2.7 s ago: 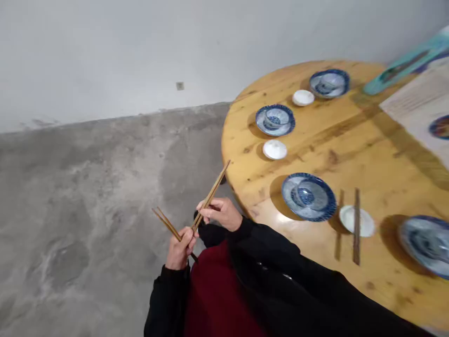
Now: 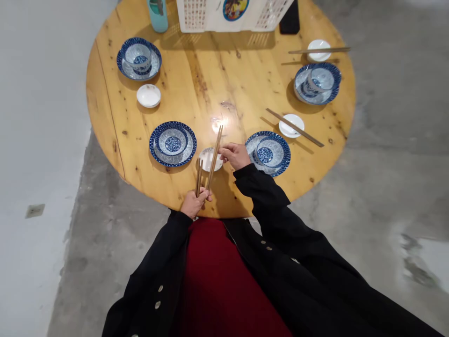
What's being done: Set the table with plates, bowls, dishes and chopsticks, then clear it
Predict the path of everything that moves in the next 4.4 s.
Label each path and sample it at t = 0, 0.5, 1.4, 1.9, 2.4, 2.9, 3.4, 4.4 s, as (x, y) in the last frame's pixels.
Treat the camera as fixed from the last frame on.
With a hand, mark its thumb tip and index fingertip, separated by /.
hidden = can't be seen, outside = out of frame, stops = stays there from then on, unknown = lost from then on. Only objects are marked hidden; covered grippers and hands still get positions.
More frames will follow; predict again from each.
pair of wooden chopsticks: (199, 184) (198, 181) (199, 178) (197, 180) (187, 180) (181, 189) (123, 199) (93, 150)
left hand: (211, 190)/(210, 196) (208, 187)/(208, 194) (208, 183)/(208, 188) (205, 181)/(205, 189) (194, 181)/(197, 188) (194, 193)/(203, 199) (133, 212)/(139, 201) (78, 192)/(91, 188)
right hand: (216, 149)/(218, 152) (209, 138)/(211, 142) (210, 139)/(213, 142) (211, 135)/(213, 142) (222, 136)/(223, 143) (188, 179)/(186, 176) (105, 195)/(119, 198) (91, 144)/(101, 152)

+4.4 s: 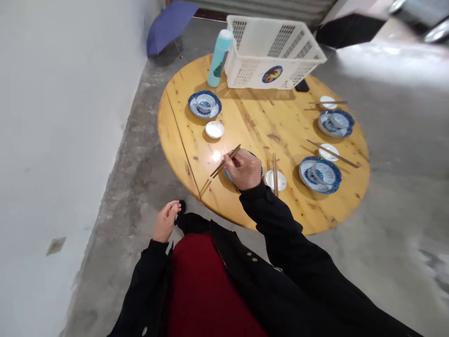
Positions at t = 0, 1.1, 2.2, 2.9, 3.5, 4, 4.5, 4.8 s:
pair of wooden chopsticks: (225, 162) (207, 128) (215, 119) stops
left hand: (178, 205)/(181, 204) (191, 139)/(190, 151) (201, 129)/(198, 135) (202, 127)/(198, 135) (202, 126)/(199, 136) (193, 121)/(190, 130) (180, 119)/(177, 128) (180, 118)/(177, 127)
right hand: (226, 157)/(226, 165) (220, 113)/(218, 125) unknown

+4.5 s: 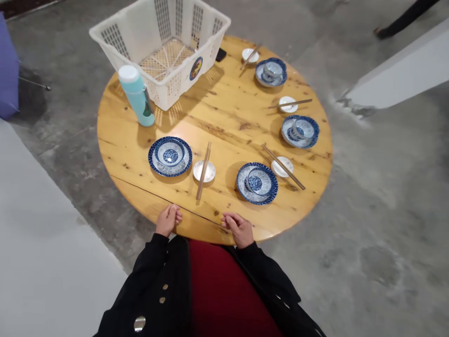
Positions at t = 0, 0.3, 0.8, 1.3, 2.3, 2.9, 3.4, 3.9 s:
left hand: (178, 204)/(179, 210) (176, 204)/(178, 209) (195, 229)/(194, 232) (244, 257)/(240, 260) (216, 219)/(217, 219) (208, 184)/(195, 177) (211, 183)/(195, 172) (185, 184)/(179, 183)
right hand: (224, 218)/(222, 218) (223, 226)/(220, 227) (247, 240)/(240, 238) (296, 260)/(283, 258) (306, 257)/(294, 250) (310, 255)/(297, 250) (310, 253)/(297, 248) (303, 252)/(291, 247)

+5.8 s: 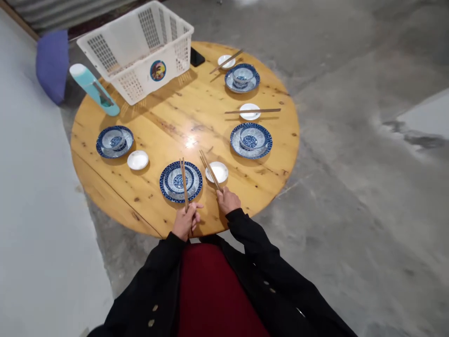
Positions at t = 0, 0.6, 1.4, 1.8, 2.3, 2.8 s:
pair of wooden chopsticks: (212, 175) (214, 192) hidden hidden hidden hidden
pair of wooden chopsticks: (186, 192) (206, 196) (289, 195) (335, 190) (320, 133) (293, 119)
left hand: (198, 202)/(203, 207) (215, 206)/(225, 215) (309, 208)/(307, 219) (374, 190)/(367, 198) (347, 122)/(354, 136) (303, 104)/(311, 116)
right hand: (219, 193)/(220, 195) (213, 220)/(212, 214) (295, 228)/(286, 229) (355, 222)/(347, 230) (348, 146)/(329, 161) (312, 112)/(305, 114)

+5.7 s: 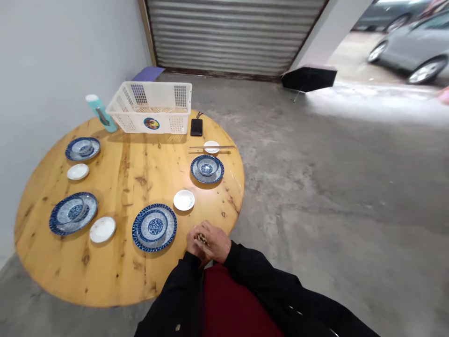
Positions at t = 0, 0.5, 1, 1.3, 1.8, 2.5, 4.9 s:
pair of wooden chopsticks: (201, 240) (241, 213) (301, 178) (264, 165) (236, 152) (221, 142) (229, 115)
left hand: (208, 224)/(209, 224) (247, 205)/(246, 203) unknown
right hand: (197, 242)/(195, 239) (240, 218)/(244, 218) (298, 183)/(292, 187) (286, 162)/(279, 166) (233, 144)/(231, 142) (236, 142)/(239, 146) (231, 111)/(230, 114)

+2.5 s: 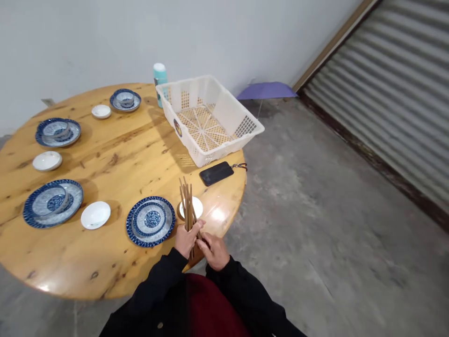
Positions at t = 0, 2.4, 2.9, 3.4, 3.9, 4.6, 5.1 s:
pair of wooden chopsticks: (188, 215) (243, 204) (250, 201) (258, 196) (280, 196) (263, 197) (267, 171)
left hand: (203, 220)/(203, 224) (240, 205)/(238, 204) unknown
right hand: (200, 238)/(201, 244) (235, 206)/(234, 207) (235, 198)/(236, 206) (252, 178)/(250, 191) (288, 173)/(281, 185) (273, 216)/(264, 223) (268, 177)/(260, 183)

